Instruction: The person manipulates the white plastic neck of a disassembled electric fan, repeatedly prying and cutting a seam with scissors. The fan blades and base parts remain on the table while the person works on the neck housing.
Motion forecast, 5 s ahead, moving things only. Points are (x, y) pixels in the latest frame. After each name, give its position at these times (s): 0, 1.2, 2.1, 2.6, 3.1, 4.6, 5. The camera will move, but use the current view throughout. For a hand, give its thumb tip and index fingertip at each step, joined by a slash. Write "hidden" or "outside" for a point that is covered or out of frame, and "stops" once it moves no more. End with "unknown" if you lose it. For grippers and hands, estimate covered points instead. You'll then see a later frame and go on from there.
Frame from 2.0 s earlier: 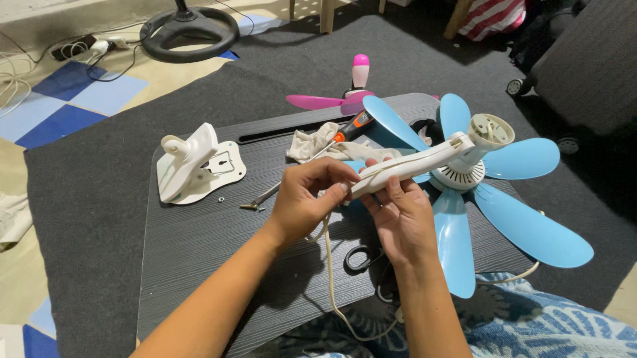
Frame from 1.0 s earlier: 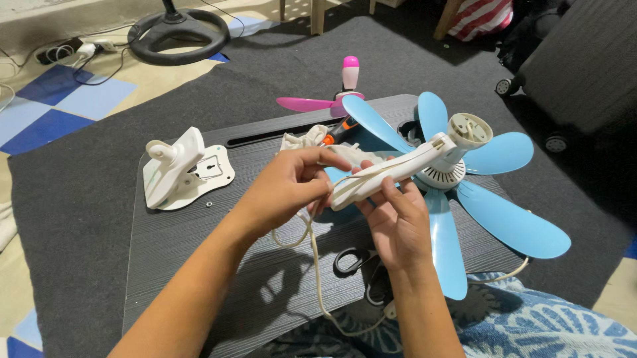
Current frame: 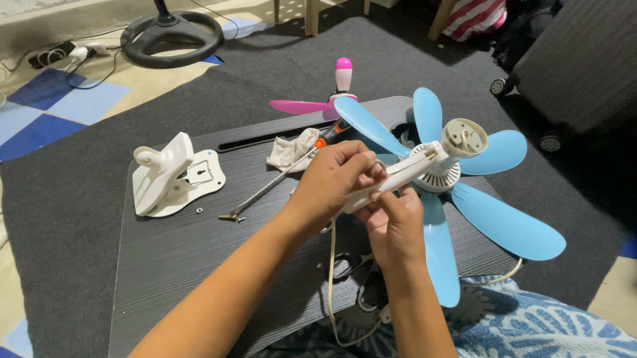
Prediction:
blue-bladed fan with white neck and cord: (436, 173) (431, 162) (430, 166) (429, 163) stops
left hand: (371, 156)/(377, 172) (354, 145)/(353, 159) (389, 183)/(376, 174) (393, 168)/(384, 181) (373, 182)/(363, 189) (357, 184)/(350, 191) (335, 179)/(328, 183)
right hand: (377, 190)/(379, 171) (386, 176)/(388, 164) (390, 177)/(384, 171) (387, 180)/(383, 171) (393, 183)/(390, 169) (426, 192)/(422, 164) (408, 181)/(410, 161)

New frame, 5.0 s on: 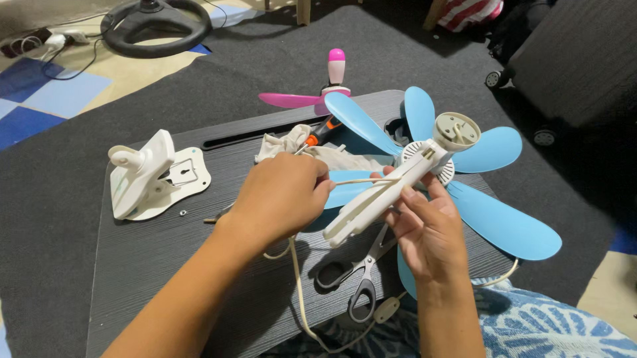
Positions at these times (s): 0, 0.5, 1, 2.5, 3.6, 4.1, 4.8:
blue-bladed fan with white neck and cord: (428, 164) (430, 166) (432, 165) (431, 165) (441, 168) stops
left hand: (328, 185)/(322, 188) (386, 193)/(387, 179) (381, 183)/(374, 173) (388, 184)/(379, 173) (352, 194)/(342, 208) (363, 183)/(360, 202) (379, 205)/(372, 184)

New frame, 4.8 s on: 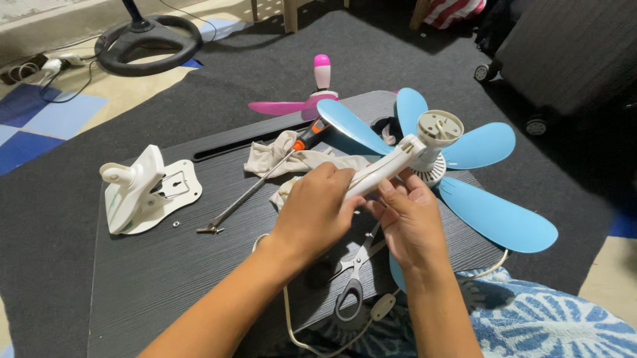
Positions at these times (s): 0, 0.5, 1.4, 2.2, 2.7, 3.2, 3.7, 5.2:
blue-bladed fan with white neck and cord: (420, 163) (418, 162) (410, 160) (413, 158) (414, 159) (416, 145) (412, 167) (395, 168)
left hand: (360, 202)/(352, 182) (355, 203)/(349, 173) (343, 206)/(361, 188) (354, 221)/(344, 192) (349, 209)/(339, 187) (331, 175)/(339, 165) (338, 205)/(340, 183) (325, 204)/(318, 182)
right hand: (383, 179)/(381, 160) (380, 196)/(380, 171) (374, 187)/(379, 168) (378, 175)/(375, 166) (377, 171)/(362, 168) (499, 195)/(483, 173) (452, 204)/(442, 188) (332, 204)/(332, 197)

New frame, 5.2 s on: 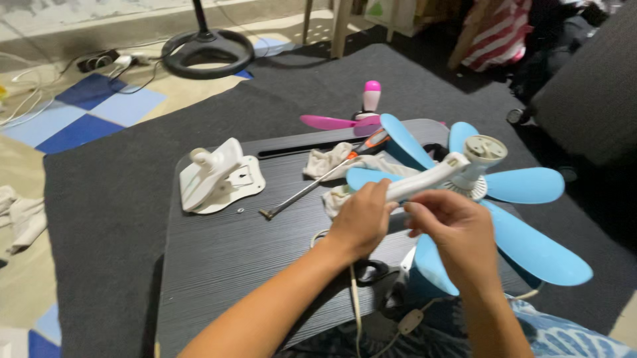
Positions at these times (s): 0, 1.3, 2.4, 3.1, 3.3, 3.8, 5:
blue-bladed fan with white neck and cord: (462, 184) (503, 168) (496, 167) (478, 166) (484, 171) stops
black-handled scissors: (392, 275) (392, 275) (392, 275) (392, 275) (392, 275) (392, 300) (476, 199)
left hand: (392, 208)/(386, 188) (411, 170)/(410, 168) (407, 177)/(409, 173) (399, 181)/(404, 170) (397, 181)/(403, 171) (395, 178)/(400, 174) (401, 177)/(404, 170)
right hand: (410, 205)/(407, 201) (443, 165)/(439, 159) (442, 175)/(443, 168) (481, 180)/(479, 168) (440, 288)/(430, 273) (418, 320)/(396, 280) (505, 205)/(497, 177)

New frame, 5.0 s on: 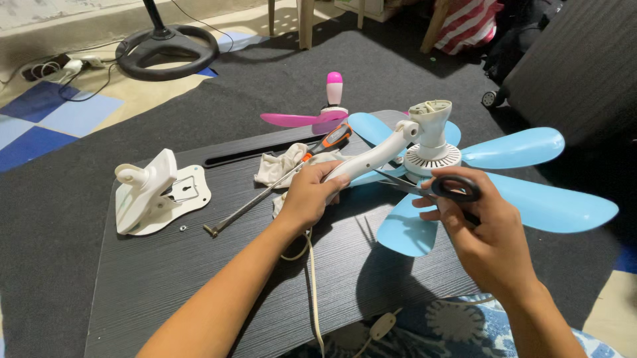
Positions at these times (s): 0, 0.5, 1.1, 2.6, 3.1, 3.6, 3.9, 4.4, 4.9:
blue-bladed fan with white neck and cord: (432, 159) (431, 159) (429, 158) (424, 163) (428, 162) (426, 159) (425, 161) (424, 162) (425, 171)
black-handled scissors: (430, 193) (423, 187) (422, 187) (448, 176) (458, 168) (444, 166) (442, 177) (417, 210) (394, 219)
left hand: (347, 178)/(352, 169) (347, 179)/(353, 170) (349, 182)/(353, 172) (347, 183)/(353, 176) (347, 185)/(353, 175) (347, 184)/(354, 175) (347, 184)/(354, 176) (347, 186)/(352, 177) (344, 192)/(342, 181)
right hand: (444, 203)/(435, 173) (433, 196)/(427, 169) (423, 223)/(430, 162) (423, 202)/(381, 168) (416, 193)/(374, 172) (397, 201)/(374, 184) (393, 203)/(373, 186) (377, 180)/(386, 178) (383, 193)/(372, 203)

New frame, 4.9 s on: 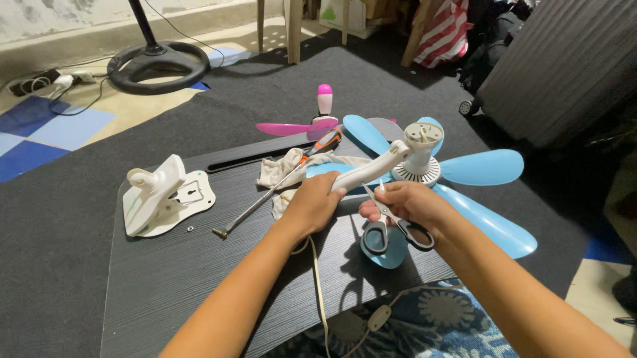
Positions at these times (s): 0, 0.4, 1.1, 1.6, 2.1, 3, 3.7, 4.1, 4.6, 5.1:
black-handled scissors: (388, 217) (386, 225) (382, 223) (383, 227) (391, 225) (386, 202) (390, 208) (389, 207) (391, 208) (385, 211)
left hand: (344, 190)/(341, 182) (353, 187)/(343, 182) (357, 191)/(359, 170) (358, 191)/(365, 183) (359, 186)/(365, 179) (360, 182)/(363, 177) (358, 184)/(354, 172) (356, 182)/(352, 172) stops
right hand: (379, 191)/(369, 200) (378, 197)/(368, 201) (374, 195)/(364, 199) (379, 200)/(377, 194) (374, 252)/(374, 200) (374, 195)/(373, 194) (384, 197)/(381, 212) (383, 196)/(380, 210) (387, 194)/(376, 204) (381, 198)/(373, 209)

